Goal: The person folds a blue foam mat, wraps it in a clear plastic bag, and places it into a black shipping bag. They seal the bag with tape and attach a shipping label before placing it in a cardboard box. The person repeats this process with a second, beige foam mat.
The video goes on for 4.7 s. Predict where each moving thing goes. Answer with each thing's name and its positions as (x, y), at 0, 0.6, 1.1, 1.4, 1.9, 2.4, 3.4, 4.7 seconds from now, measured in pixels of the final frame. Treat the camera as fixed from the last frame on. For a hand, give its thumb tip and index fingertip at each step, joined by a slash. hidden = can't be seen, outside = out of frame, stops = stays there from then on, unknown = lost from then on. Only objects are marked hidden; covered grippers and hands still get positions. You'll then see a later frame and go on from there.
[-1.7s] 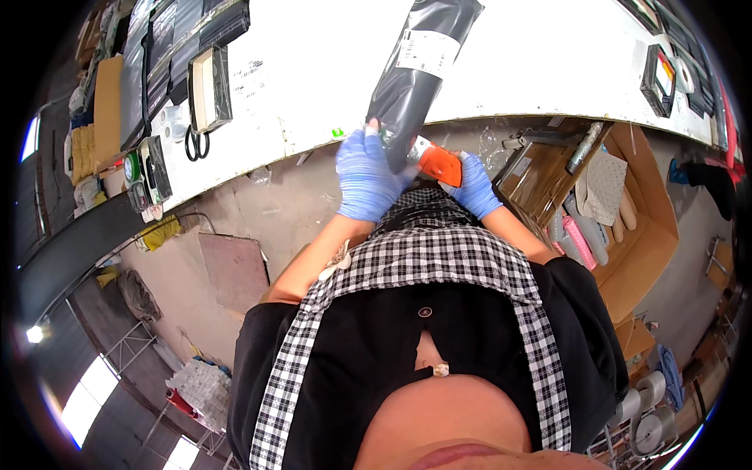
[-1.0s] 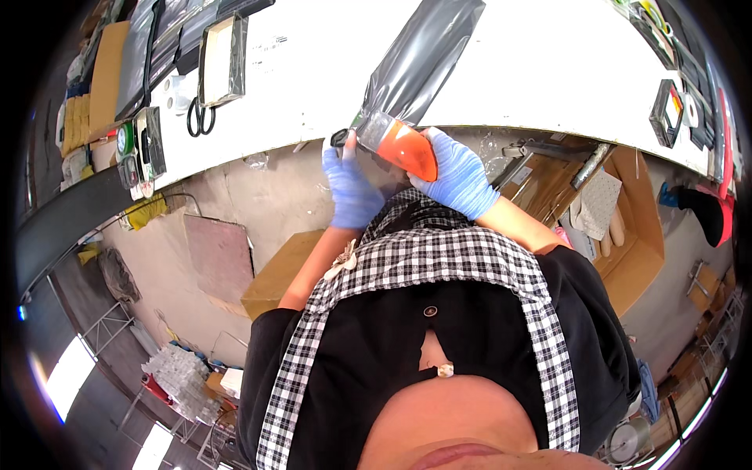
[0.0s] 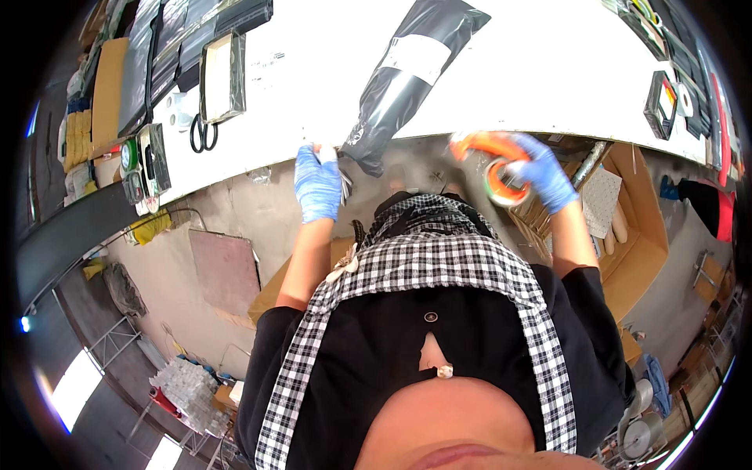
black shipping bag with white label: (405, 76) (494, 88) (617, 394) hidden hidden hidden hidden hidden
orange tape dispenser: (496, 162) (537, 117) (565, 84) stops
beige perforated mat: (599, 202) (599, 202) (599, 202) (599, 202) (599, 202) (591, 192) hidden (184, 75)
left hand: (345, 139)/(330, 143) (438, 185)/(429, 123) (441, 182)/(469, 165) (431, 154)/(446, 120) (434, 41)/(423, 2) (466, 20)/outside (331, 29)/(344, 14) (262, 151)/(257, 125)
right hand: (507, 165)/(499, 137) (457, 149)/(469, 111) (609, 364)/(603, 345) (529, 252)/(523, 251) (528, 213)/(522, 210) (540, 214)/(531, 209) unknown

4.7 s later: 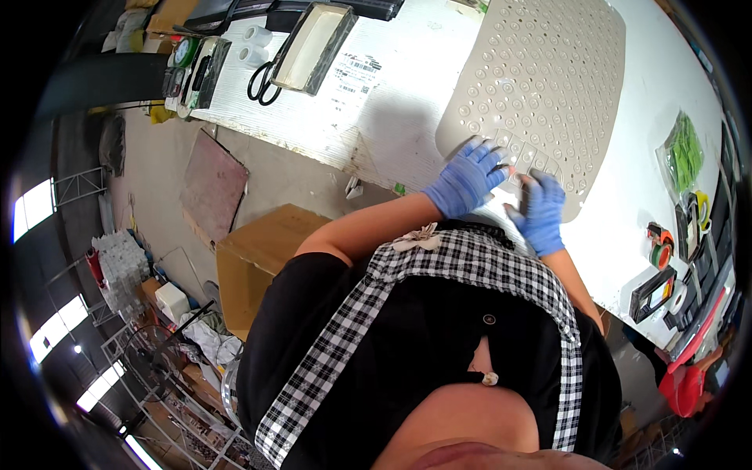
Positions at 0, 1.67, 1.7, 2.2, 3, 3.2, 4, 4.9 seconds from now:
beige perforated mat: (541, 94) (552, 108) (550, 107) (560, 105) (578, 71) (576, 56) (574, 29) (589, 127)
left hand: (496, 192)/(512, 169) (509, 126)/(499, 122) (507, 129)/(498, 124) (508, 140)/(503, 123) (543, 104)/(542, 85) (550, 93)/(550, 80) (551, 62)/(553, 38) (504, 146)/(506, 129)
right hand: (511, 201)/(525, 176) (542, 154)/(561, 164) (543, 152)/(563, 160) (541, 162)/(558, 162) (556, 107)/(567, 105) (563, 92)/(572, 97) (565, 45)/(573, 44) (540, 177)/(555, 160)

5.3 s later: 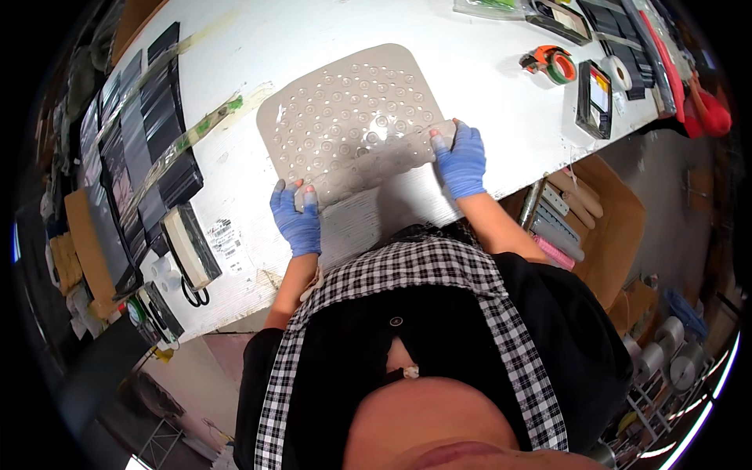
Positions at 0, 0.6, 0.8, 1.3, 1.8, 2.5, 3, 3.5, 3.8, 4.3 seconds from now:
beige perforated mat: (358, 132) (344, 98) (338, 91) (381, 172) (328, 127) (328, 6) outside outside outside outside
left hand: (309, 190)/(300, 183) (350, 126)/(338, 91) (333, 111)/(321, 82) (372, 202)/(361, 162) (313, 164)/(304, 130) (297, 98)/(272, 39) (287, 15)/outside outside outside outside
right hand: (431, 135)/(457, 123) (351, 93)/(360, 82) (345, 90)/(350, 76) (387, 193)/(379, 165) (397, 215)/(398, 220) (340, 208)/(358, 195) (362, 176)/(363, 169) (331, 203)/(332, 199) (335, 200)/(338, 200) (346, 193)/(346, 191)

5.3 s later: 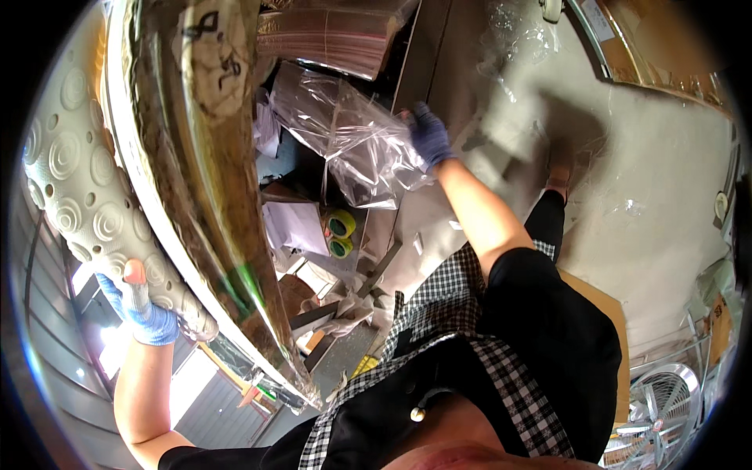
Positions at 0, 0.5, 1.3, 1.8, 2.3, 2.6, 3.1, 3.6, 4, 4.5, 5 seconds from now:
beige perforated mat: (88, 200) (88, 184) (84, 200) (39, 253) (100, 208) (134, 197) (127, 259) (120, 241) (111, 267) (121, 267) (127, 272)
clear plastic bag: (364, 147) (378, 144) (378, 139) (504, 147) (727, 215) hidden (74, 128) (84, 132) (50, 207) (95, 181) (98, 143)
left hand: (119, 267)/(103, 217) (123, 283)/(101, 211) (126, 269)/(110, 219) (156, 243)/(122, 198) (186, 226)/(161, 191) (188, 238)/(179, 194) (142, 221)/(126, 225) (151, 244)/(148, 248) (136, 264)/(147, 263) (153, 252)/(156, 250) (159, 256)/(164, 256)
right hand: (405, 113)/(409, 111) (444, 129)/(443, 128) (458, 164)/(459, 161) (577, 187)/(572, 188) unknown

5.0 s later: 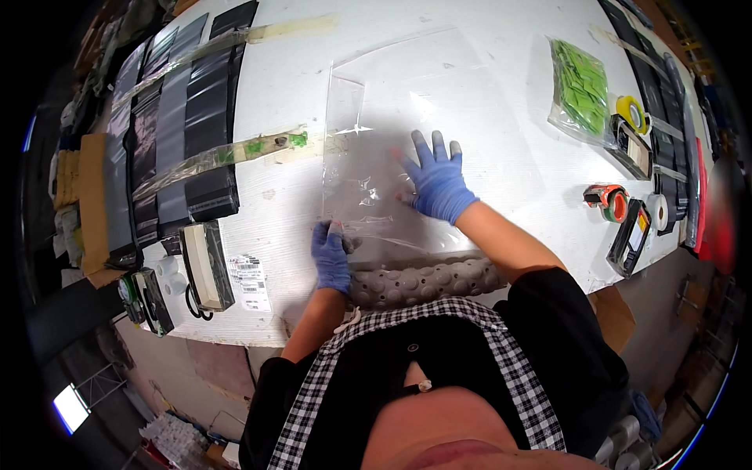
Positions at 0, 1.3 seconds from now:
left hand: (337, 222)/(339, 227) (343, 80)/(315, 71)
right hand: (400, 189)/(399, 149) (397, 206)/(405, 166)

